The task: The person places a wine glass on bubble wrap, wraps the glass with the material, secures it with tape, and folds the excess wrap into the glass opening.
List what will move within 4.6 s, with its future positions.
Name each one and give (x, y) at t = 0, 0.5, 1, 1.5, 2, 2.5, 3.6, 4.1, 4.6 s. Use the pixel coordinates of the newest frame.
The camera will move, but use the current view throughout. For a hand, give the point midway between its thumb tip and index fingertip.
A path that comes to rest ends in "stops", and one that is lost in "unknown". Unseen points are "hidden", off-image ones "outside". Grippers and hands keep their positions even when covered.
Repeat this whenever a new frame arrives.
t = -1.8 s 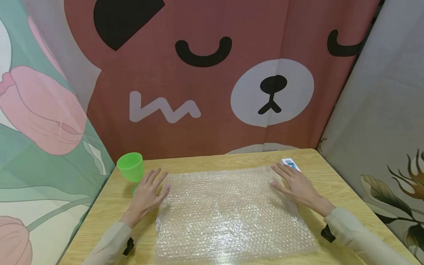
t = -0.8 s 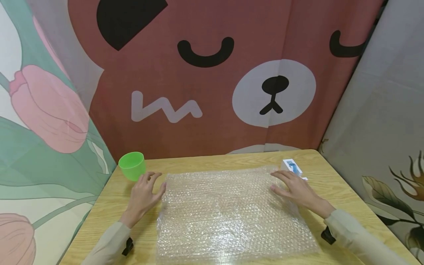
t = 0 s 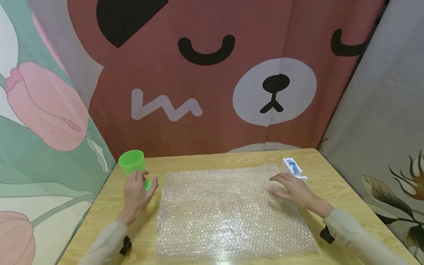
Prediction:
left hand: (152, 177) (138, 173) (130, 168) (131, 168) (132, 167) stops

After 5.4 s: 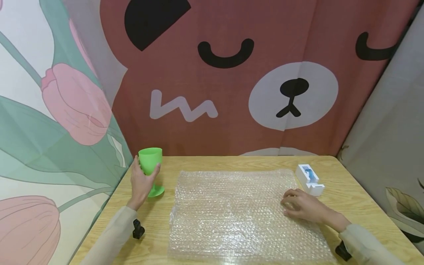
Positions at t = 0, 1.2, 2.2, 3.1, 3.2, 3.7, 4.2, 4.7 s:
green plastic wine glass: (151, 168) (158, 176) (163, 180) (168, 185) (170, 186) (176, 193) (177, 198) (180, 203)
left hand: (148, 160) (158, 168) (162, 172) (168, 178) (169, 179) (174, 185) (175, 186) (178, 193)

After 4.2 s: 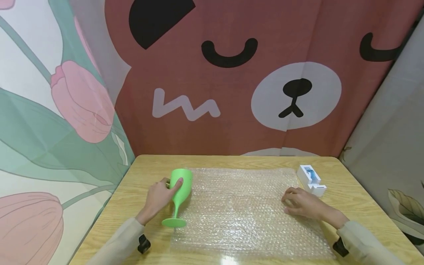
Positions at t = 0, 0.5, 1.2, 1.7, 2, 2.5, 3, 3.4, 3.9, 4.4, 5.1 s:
green plastic wine glass: (180, 193) (183, 198) (184, 204) (185, 205) stops
left hand: (179, 182) (181, 189) (183, 196) (183, 196) (184, 195) (185, 195) (184, 190) (187, 187) stops
right hand: (285, 207) (284, 207) (285, 207) (284, 207) (284, 206) (284, 206) (284, 207) (284, 206) (284, 207) (283, 207) (269, 202)

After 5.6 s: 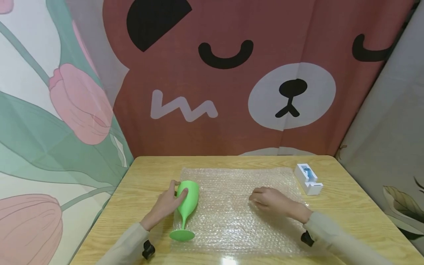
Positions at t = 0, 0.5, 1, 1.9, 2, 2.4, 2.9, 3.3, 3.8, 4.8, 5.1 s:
green plastic wine glass: (187, 205) (188, 205) (188, 205) (191, 205) (191, 205) (191, 204) (192, 205) (193, 204) (194, 204) stops
right hand: (254, 202) (239, 204) (218, 203) (204, 206) (205, 206) (206, 209) (206, 205) (206, 205) (207, 204) stops

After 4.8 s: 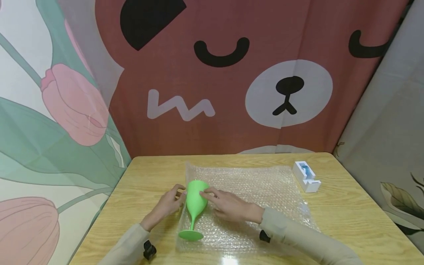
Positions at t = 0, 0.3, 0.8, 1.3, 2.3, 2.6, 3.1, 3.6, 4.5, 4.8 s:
left hand: (188, 192) (188, 192) (191, 190) (193, 189) (196, 189) stops

